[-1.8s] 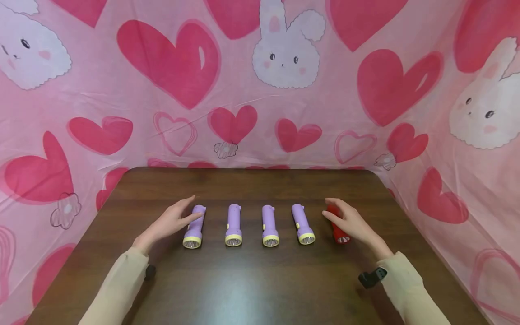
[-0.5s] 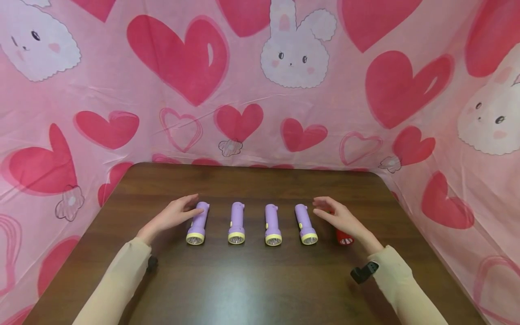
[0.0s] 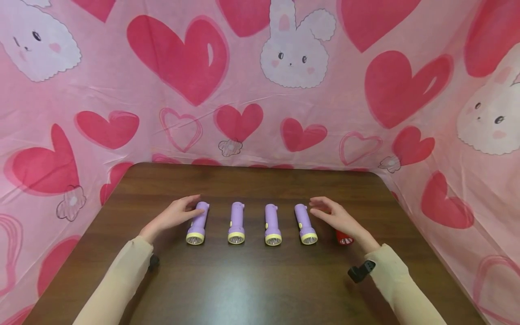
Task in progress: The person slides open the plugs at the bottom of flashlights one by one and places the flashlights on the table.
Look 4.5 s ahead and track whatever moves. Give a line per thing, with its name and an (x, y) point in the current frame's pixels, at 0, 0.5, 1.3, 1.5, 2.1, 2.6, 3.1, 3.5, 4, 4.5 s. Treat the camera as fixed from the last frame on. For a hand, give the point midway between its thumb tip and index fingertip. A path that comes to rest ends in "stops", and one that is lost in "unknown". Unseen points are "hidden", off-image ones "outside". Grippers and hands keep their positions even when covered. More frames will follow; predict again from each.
right hand: (313, 208) (307, 207) (302, 207) (299, 207) (289, 206) (281, 206) (271, 205) (265, 207) (260, 206) (253, 209)

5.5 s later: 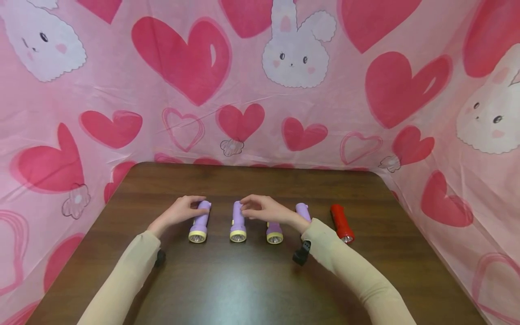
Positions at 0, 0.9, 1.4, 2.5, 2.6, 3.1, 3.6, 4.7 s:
right hand: (241, 211) (230, 213) (224, 213) (213, 220) (211, 221) (208, 228) (204, 231) (198, 234)

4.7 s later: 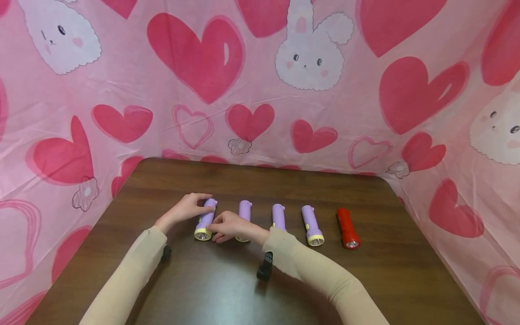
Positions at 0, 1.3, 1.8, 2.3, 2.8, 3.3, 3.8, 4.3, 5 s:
purple flashlight with yellow rim: (206, 219) (205, 216) (205, 212) (210, 207) (215, 204) (222, 204) (227, 204) (234, 204) (238, 206)
left hand: (211, 204) (208, 200) (206, 194) (210, 188) (215, 185) (220, 184) (222, 183) (225, 183) (228, 186)
right hand: (205, 232) (205, 229) (205, 223) (210, 215) (213, 214) (221, 214) (226, 215) (234, 214) (239, 216)

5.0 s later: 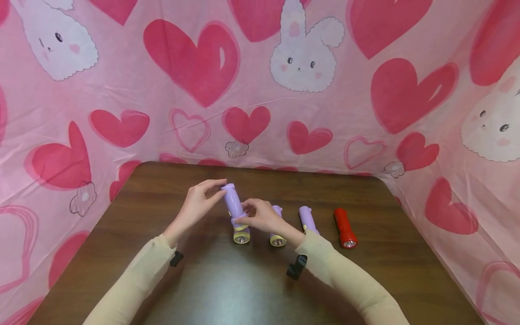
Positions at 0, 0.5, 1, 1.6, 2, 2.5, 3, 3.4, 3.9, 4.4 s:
purple flashlight with yellow rim: (235, 207) (239, 206) (243, 207) stops
left hand: (225, 188) (227, 190) (231, 192) (231, 193) (231, 192) (231, 191) (232, 191) stops
right hand: (237, 217) (241, 217) (245, 218) stops

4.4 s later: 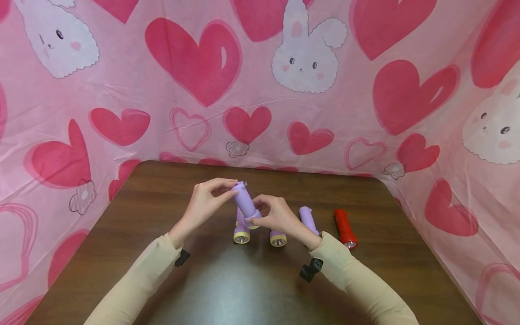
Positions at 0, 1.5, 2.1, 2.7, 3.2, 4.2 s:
purple flashlight with yellow rim: (246, 205) (245, 206) (242, 207) (237, 208) (232, 212) (219, 213)
left hand: (237, 189) (236, 189) (235, 190) (231, 190) (227, 191) (217, 193)
right hand: (248, 216) (247, 216) (244, 218) (238, 221) (233, 225) (220, 225)

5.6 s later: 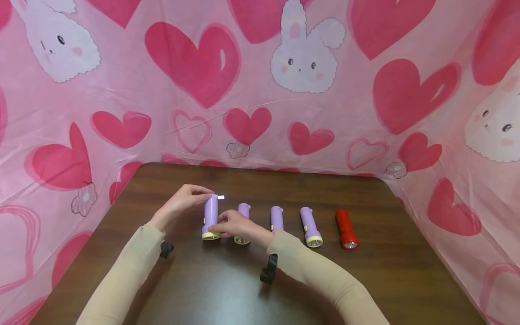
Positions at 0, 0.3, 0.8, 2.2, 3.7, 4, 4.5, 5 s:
right hand: (210, 230) (209, 232) (207, 235) (205, 231) (218, 219) (225, 216) (239, 211) (246, 216)

